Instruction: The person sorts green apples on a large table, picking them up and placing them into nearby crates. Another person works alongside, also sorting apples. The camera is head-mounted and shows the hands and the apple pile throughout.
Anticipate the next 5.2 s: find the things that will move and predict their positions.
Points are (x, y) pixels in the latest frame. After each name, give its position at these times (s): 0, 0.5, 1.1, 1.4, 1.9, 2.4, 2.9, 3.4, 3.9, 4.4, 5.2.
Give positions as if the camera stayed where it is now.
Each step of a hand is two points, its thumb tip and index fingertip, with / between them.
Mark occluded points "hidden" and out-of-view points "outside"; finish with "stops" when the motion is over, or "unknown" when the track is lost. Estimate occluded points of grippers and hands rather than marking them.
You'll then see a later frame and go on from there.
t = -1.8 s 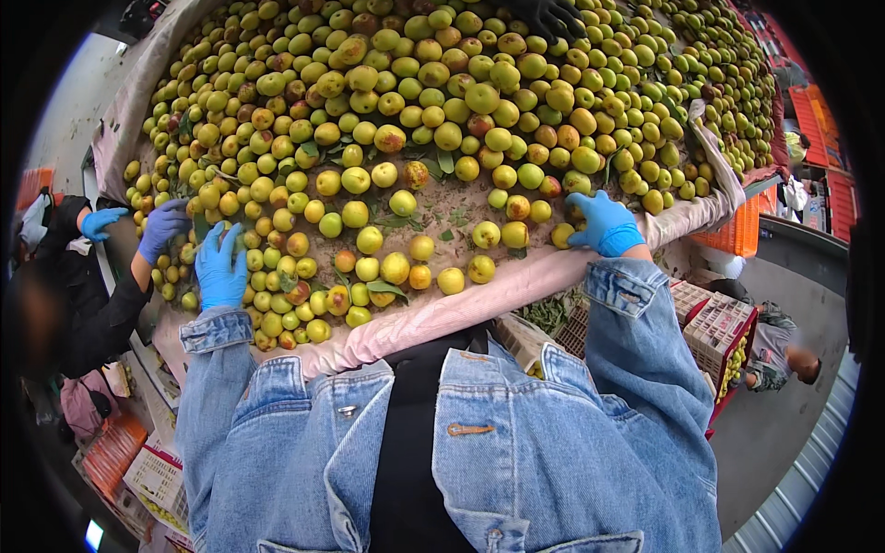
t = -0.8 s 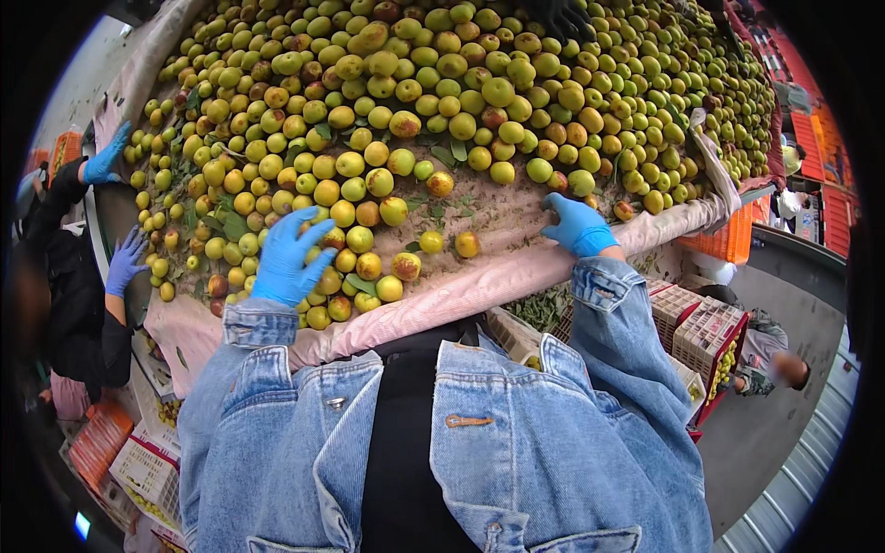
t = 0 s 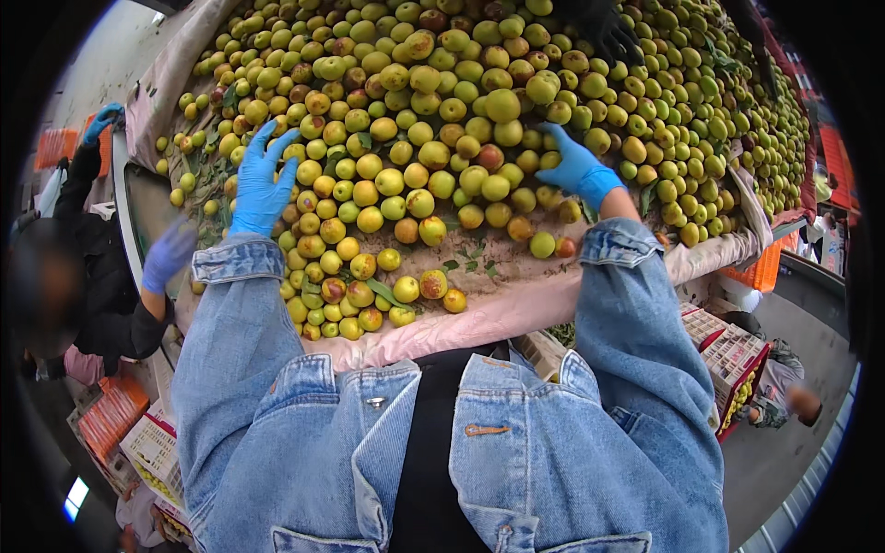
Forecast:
left hand: (294, 159)/(294, 132) (380, 152)/(386, 130) (411, 113)/(417, 80) (334, 134)/(331, 110) (266, 177)/(258, 154) (313, 138)/(300, 105) (375, 155)/(387, 128) (353, 221)/(361, 201) (365, 255)/(362, 231) (373, 260)/(373, 234) (369, 264)/(367, 242)
right hand: (535, 173)/(538, 123) (560, 113)/(554, 82) (427, 147)/(407, 119) (522, 27)/(526, 11) (437, 76)/(434, 76) (401, 52)/(389, 45) (438, 9)/(421, 5) (448, 127)/(444, 129) (425, 85)/(423, 65) (442, 50)/(449, 43) (412, 24)/(407, 18)

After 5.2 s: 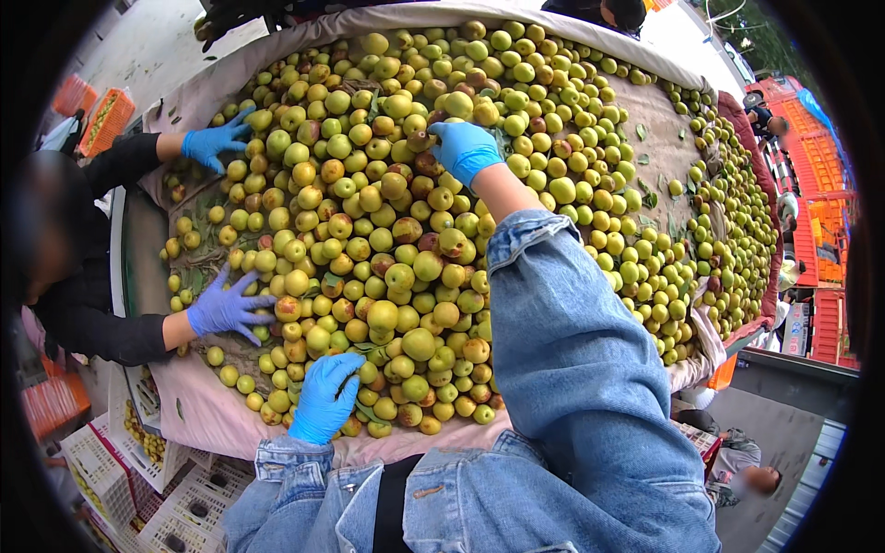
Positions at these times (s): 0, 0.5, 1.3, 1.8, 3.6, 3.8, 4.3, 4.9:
pair of yellow-green apples: hidden hidden hidden hidden (415, 335) (417, 327) (542, 408) (568, 409)
left hand: (358, 380)/(360, 360) (349, 381)/(350, 360) (199, 453)/(198, 430) (153, 430)/(153, 405) (338, 341)/(345, 324) (343, 335)/(351, 318) (359, 370)/(375, 361) (394, 382)/(403, 368)
right hand: (437, 145)/(434, 135) (431, 160)/(444, 154) (389, 377)/(355, 362) (516, 339)/(527, 295) (435, 327)/(431, 317) (418, 328)/(413, 311) (559, 397)/(527, 370) (576, 390)/(570, 369)

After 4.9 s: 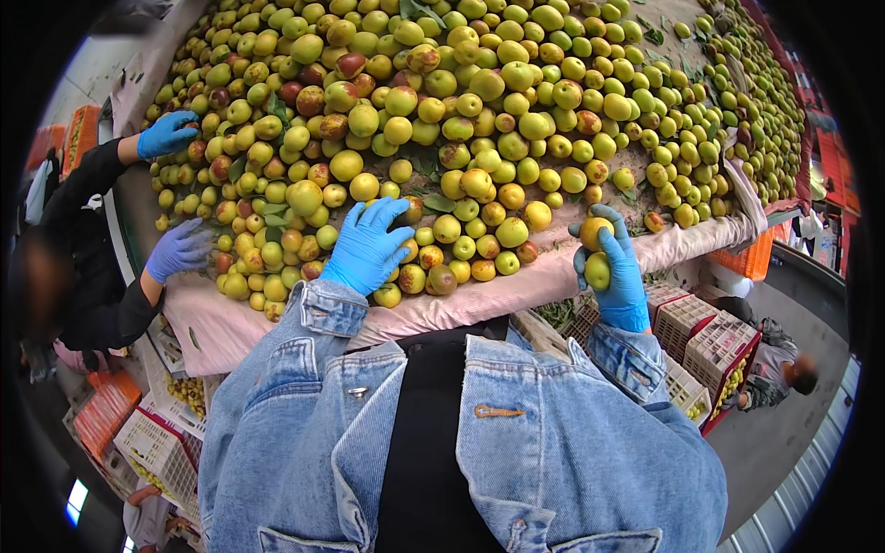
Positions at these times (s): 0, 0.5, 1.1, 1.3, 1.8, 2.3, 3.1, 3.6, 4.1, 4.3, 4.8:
pair of yellow-green apples: (597, 252) (605, 250) (610, 227) (599, 196) (579, 190) (560, 185) (396, 247) (183, 413) hidden hidden hidden
left hand: (394, 244)/(401, 226) (427, 292)/(430, 279) (491, 152)/(490, 139) (501, 162)/(510, 134) (524, 140)/(533, 119) (419, 175)/(436, 136) (376, 219)/(416, 195) (188, 440)/(185, 409) (191, 305)/(194, 277) (333, 208)/(329, 161) (366, 190)/(368, 156)
right hand: (604, 227)/(594, 206) (611, 233)/(605, 209) (597, 214)/(591, 196) (582, 199)/(579, 180) (568, 114)/(552, 91) (564, 199)/(546, 180) (418, 291)/(381, 260) (449, 211)/(409, 192) (444, 150)/(458, 90) (401, 186)/(390, 133) (564, 160)/(554, 129)

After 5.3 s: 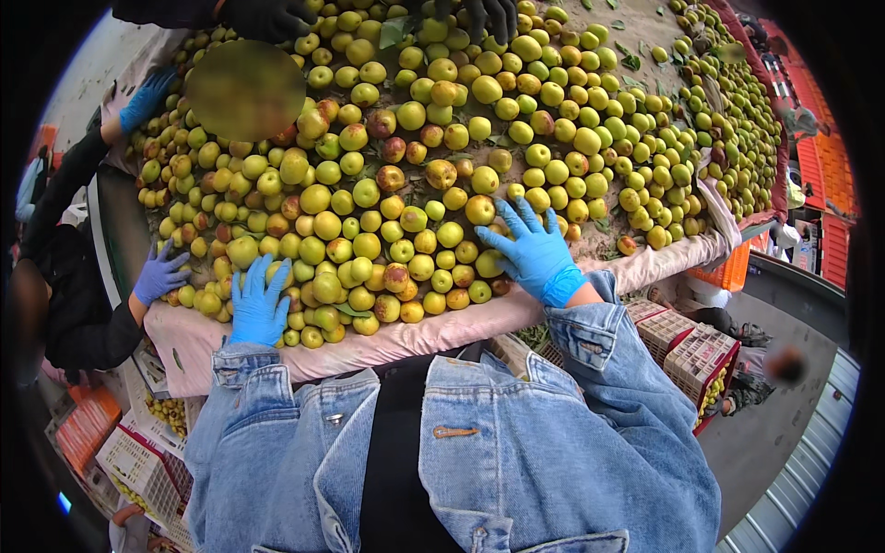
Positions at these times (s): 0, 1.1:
right hand: (507, 258)/(485, 227) (472, 198)/(457, 208)

